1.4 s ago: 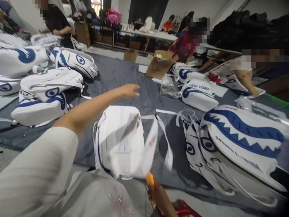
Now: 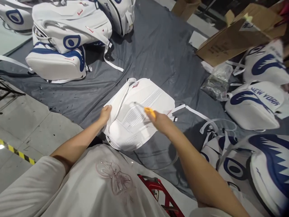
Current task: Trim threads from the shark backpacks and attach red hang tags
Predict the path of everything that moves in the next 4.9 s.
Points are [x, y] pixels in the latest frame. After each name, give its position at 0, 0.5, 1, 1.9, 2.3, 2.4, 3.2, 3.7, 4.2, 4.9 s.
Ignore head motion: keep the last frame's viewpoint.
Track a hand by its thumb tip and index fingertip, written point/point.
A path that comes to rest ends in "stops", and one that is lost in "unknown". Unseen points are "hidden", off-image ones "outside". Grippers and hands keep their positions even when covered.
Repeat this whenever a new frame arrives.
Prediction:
white shark backpack: [138, 113] [139, 111] [139, 111] [137, 111] [139, 114] [139, 114] [140, 111] [140, 111] [141, 111] [145, 112]
orange air blow gun: [150, 113] [144, 103] [141, 114] [178, 147] [188, 144] [178, 145] [168, 159] [138, 160] [140, 157] [141, 155]
left hand: [111, 105]/[110, 110] [113, 106]/[112, 110] [115, 103]/[115, 108] [139, 142]/[143, 130] [133, 126]/[133, 130] [135, 127]/[134, 131] [141, 137]/[144, 125] [116, 117]/[118, 118] [120, 112]/[127, 119] [119, 113]/[129, 121]
right hand: [147, 110]/[151, 114] [139, 105]/[144, 109] [135, 120]/[139, 122] [180, 147]/[179, 148] [182, 149]/[180, 150] [178, 144]/[177, 142] [167, 164]/[167, 164] [136, 164]/[139, 166] unknown

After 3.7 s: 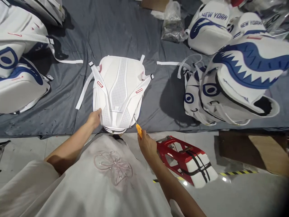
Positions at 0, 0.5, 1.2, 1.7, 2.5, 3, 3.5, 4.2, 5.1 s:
white shark backpack: [119, 92] [121, 91] [123, 90] [121, 91] [120, 88] [121, 89] [123, 91] [106, 96] [102, 96]
orange air blow gun: [139, 131] [140, 129] [141, 126] [137, 134] [131, 148] [131, 142] [132, 141] [138, 139] [126, 119]
left hand: [100, 109]/[103, 109] [101, 102]/[112, 105] [100, 103]/[114, 105] [98, 99]/[113, 103] [100, 101]/[114, 104] [121, 128]/[126, 116] [135, 120]/[138, 112] unknown

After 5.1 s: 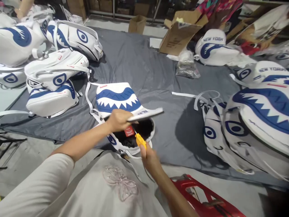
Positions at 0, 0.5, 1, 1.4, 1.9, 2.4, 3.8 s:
white shark backpack: [123, 116] [131, 118] [129, 119] [130, 116] [134, 114] [136, 115] [136, 112]
orange air blow gun: [140, 141] [139, 145] [138, 148] [137, 151] [148, 135] [136, 138] [147, 144]
left hand: [135, 120]/[132, 121] [136, 109]/[133, 111] [131, 104]/[126, 112] [132, 103]/[128, 110] [124, 99]/[119, 106] [132, 101]/[127, 107] [137, 100]/[131, 107]

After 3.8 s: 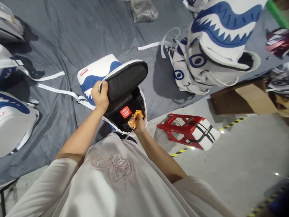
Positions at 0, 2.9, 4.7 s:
white shark backpack: [112, 93] [125, 95] [133, 84]
orange air blow gun: [136, 117] [133, 114] [143, 102]
left hand: [104, 81]/[103, 93] [126, 99]/[118, 81] [133, 83]/[129, 76]
right hand: [137, 109]/[131, 115] [138, 114]/[138, 111] [153, 109]/[152, 102]

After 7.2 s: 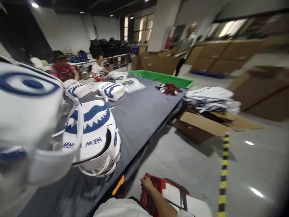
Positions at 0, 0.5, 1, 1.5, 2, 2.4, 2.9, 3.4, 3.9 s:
bunch of red hang tags: [168, 89] [168, 89] [168, 89] [168, 89] [175, 88] [165, 95] [153, 109] [142, 116] [143, 117]

